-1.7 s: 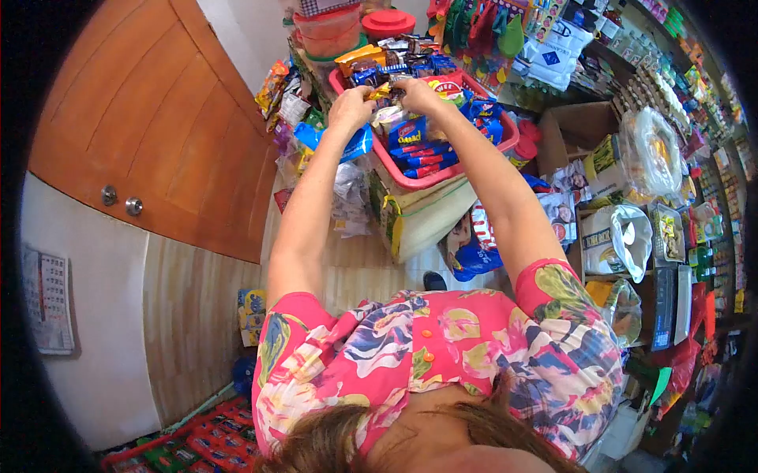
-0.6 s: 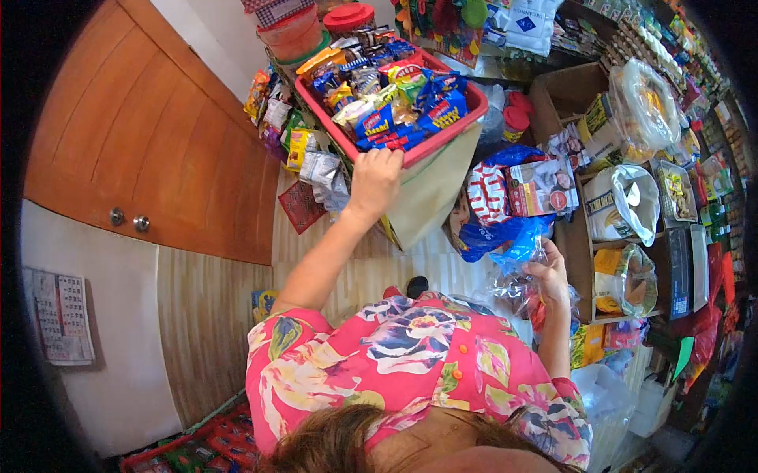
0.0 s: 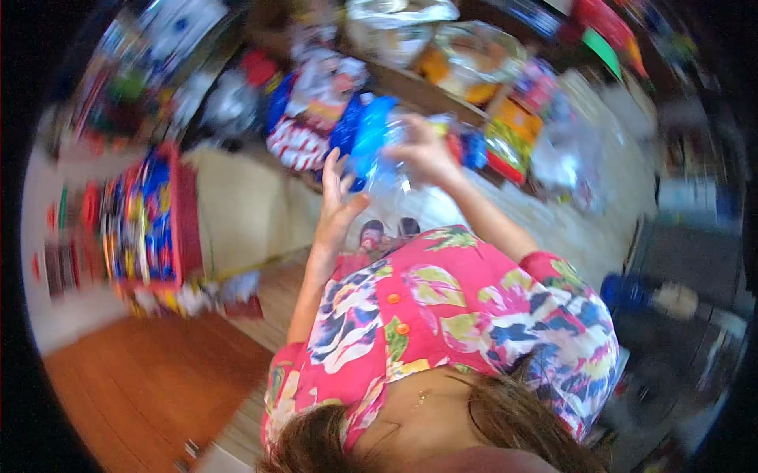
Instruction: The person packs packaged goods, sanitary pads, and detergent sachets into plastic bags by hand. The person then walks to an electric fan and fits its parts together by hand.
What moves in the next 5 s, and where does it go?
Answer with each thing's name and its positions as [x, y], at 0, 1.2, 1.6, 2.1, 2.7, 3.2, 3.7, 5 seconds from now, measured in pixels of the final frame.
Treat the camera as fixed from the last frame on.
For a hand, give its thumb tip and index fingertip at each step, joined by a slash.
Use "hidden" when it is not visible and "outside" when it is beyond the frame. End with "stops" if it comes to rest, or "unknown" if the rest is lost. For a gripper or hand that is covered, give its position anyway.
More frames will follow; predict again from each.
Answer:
blue and clear plastic wrapper: [379, 142] [627, 244] [620, 250] [634, 195] [564, 142] [543, 126] stops
large translucent white plastic bag: [566, 160] [566, 160] [566, 160] [579, 160] [591, 168] [585, 160] [583, 175] [582, 168]
left hand: [363, 196]/[338, 151] [513, 186]/[513, 184] [545, 176]/[546, 171] [557, 157]/[556, 153] [577, 184]/[568, 166] [564, 164]/[565, 149] [576, 166]/[577, 150] [573, 153]/[575, 140]
right hand: [387, 151]/[393, 122] [612, 247]/[615, 247] [628, 243]/[618, 231] [633, 178]/[627, 172] [579, 146]/[576, 147] [573, 148]/[573, 141] [592, 199]/[588, 200] [583, 192]/[577, 181]

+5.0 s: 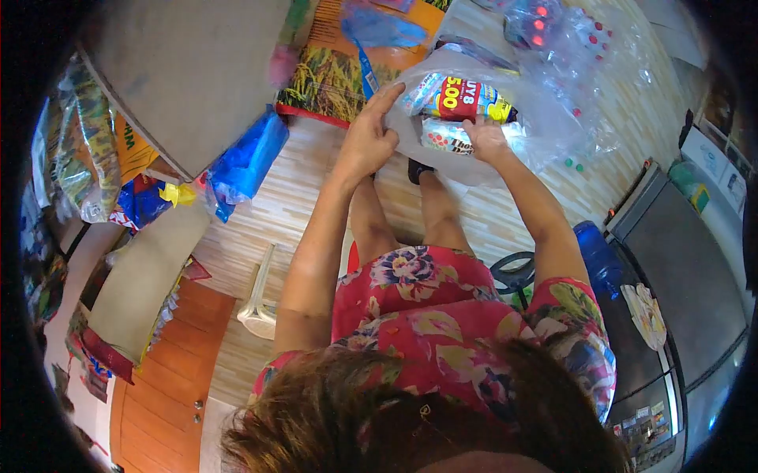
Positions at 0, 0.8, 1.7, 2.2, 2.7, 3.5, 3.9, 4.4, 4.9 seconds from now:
large translucent white plastic bag: [468, 116] [492, 115] stops
pair of white floral sanitary pad packs: [448, 136] [422, 94] [352, 221] [371, 229] [251, 240] [255, 260] [214, 303] [169, 452] [618, 436]
white floral sanitary pad pack: hidden hidden [469, 109] [454, 158] [304, 176] [303, 228] [272, 271] [232, 328] [568, 328]
clear bag of pink and purple packs: outside outside outside outside outside outside outside [557, 331] [604, 314]
left hand: [387, 131]/[402, 84] [389, 118]/[381, 66] [346, 243]/[363, 212] [372, 235]/[392, 192] [278, 232]/[293, 186] [284, 292]/[296, 254] [255, 322]/[262, 277] [219, 367]/[211, 301] [546, 362]/[563, 312]
right hand: [479, 148]/[470, 126] [475, 145]/[465, 109] [468, 106]/[487, 92] [482, 218]/[493, 160] outside outside outside [625, 399]/[611, 416] [619, 355]/[614, 364]

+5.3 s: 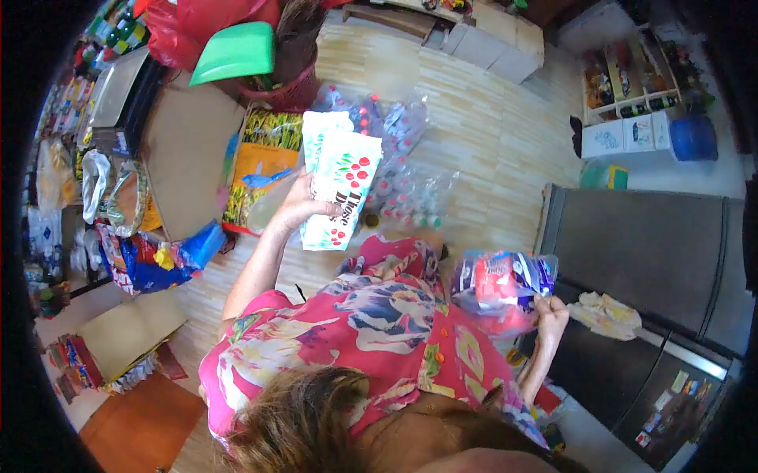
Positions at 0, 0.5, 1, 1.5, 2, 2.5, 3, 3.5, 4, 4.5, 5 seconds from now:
pair of white floral sanitary pad packs: [329, 175] [457, 88] [464, 5] outside outside outside outside outside outside outside outside
white floral sanitary pad pack: [342, 192] [475, 107] [489, 27] outside outside outside outside outside outside stops
clear bag of pink and purple packs: [502, 289] [563, 187] [553, 75] outside outside outside outside outside outside outside outside
left hand: [338, 214]/[339, 178] [476, 124]/[455, 98] [498, 48]/[468, 24] outside outside outside outside outside outside/[165, 1] outside unknown
right hand: [537, 296]/[538, 309] [589, 194]/[593, 201] [568, 64]/[575, 69] outside outside outside unknown

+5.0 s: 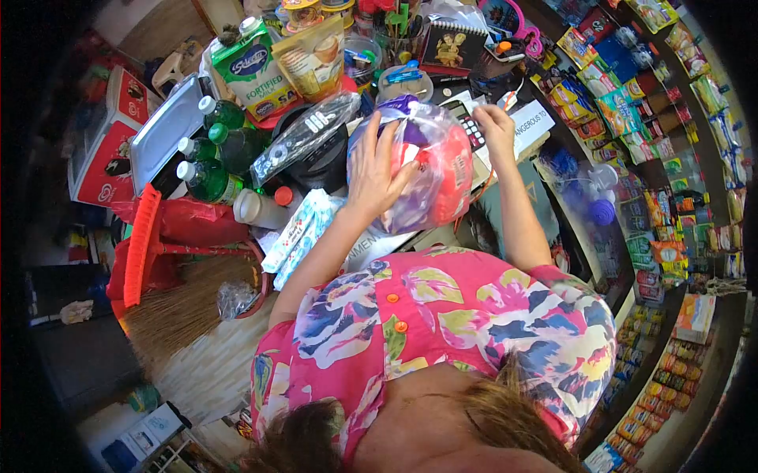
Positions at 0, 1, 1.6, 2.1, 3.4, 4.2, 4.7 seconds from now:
clear bag of pink and purple packs: [412, 163] [408, 169] [407, 169] [403, 170] [407, 170] [401, 172] [407, 179]
black calculator: [469, 128] [469, 128] [469, 128] [469, 128] [532, 35] [494, 32] hidden
left hand: [412, 162]/[393, 123] [407, 129]/[403, 107] [408, 123]/[408, 108] [405, 121]/[407, 104] [406, 126]/[407, 101] [406, 121]/[409, 100] [429, 152]/[435, 137]
right hand: [477, 110]/[473, 111] [501, 144]/[514, 131] [511, 45]/[521, 37] [486, 38]/[491, 33] [547, 24]/[540, 12] [499, 32]/[493, 24] [451, 156]/[447, 144]

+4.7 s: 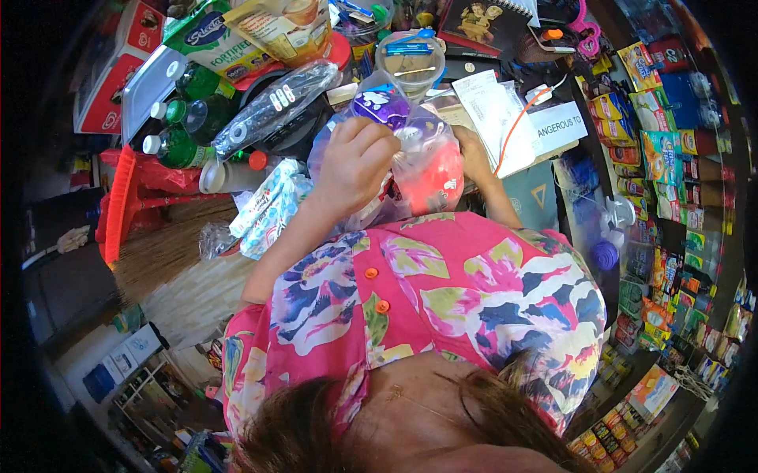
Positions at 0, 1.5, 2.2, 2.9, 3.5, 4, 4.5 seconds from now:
white floral sanitary pad pack: [281, 221] [281, 221] [281, 221] [281, 221] [307, 222] [320, 203] [348, 184]
clear bag of pink and purple packs: [391, 160] [351, 163] [352, 140] [348, 156] [314, 184] stops
phone in pale pink case: hidden [489, 109] [490, 108] [472, 109] [487, 124] hidden hidden
white tumbler with gray lid: [225, 176] [225, 176] [225, 176] [225, 176] [225, 176] [225, 176] [280, 115]
left hand: [388, 161]/[396, 147] [408, 234]/[413, 220] [407, 142]/[403, 140] [382, 126]/[384, 117] [323, 248]/[305, 224] [340, 218]/[331, 196] [311, 119]/[269, 108]
right hand: [447, 145]/[447, 129] [484, 124]/[496, 83] [476, 121]/[499, 89] [466, 115]/[465, 96] [467, 112]/[467, 96] [425, 125]/[425, 122] [373, 189]/[372, 185]

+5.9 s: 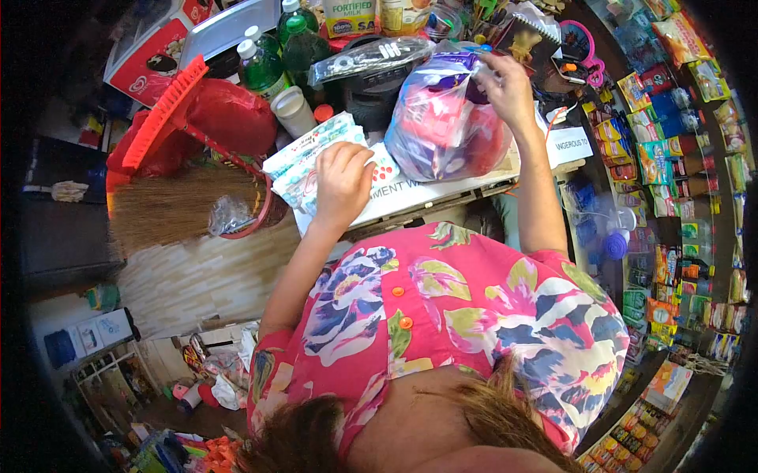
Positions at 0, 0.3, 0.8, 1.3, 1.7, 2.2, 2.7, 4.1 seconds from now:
white floral sanitary pad pack: [349, 177] [266, 252] stops
clear bag of pink and purple packs: [448, 118] [420, 149] [354, 212] [326, 247] [318, 258] [335, 249] [331, 247] [317, 258]
left hand: [371, 167]/[370, 154] [416, 115]/[416, 95] [371, 120]/[367, 110] [355, 129]/[354, 124] [362, 142]/[362, 134] [352, 123]/[350, 116] [341, 124]/[336, 120] [344, 129]/[338, 123]
right hand: [480, 75]/[481, 59] [445, 84]/[443, 72] [381, 117]/[387, 111] [374, 126]/[372, 123] [379, 127]/[375, 122] [381, 125]/[378, 123] [363, 123]/[364, 120] [365, 122]/[365, 116]

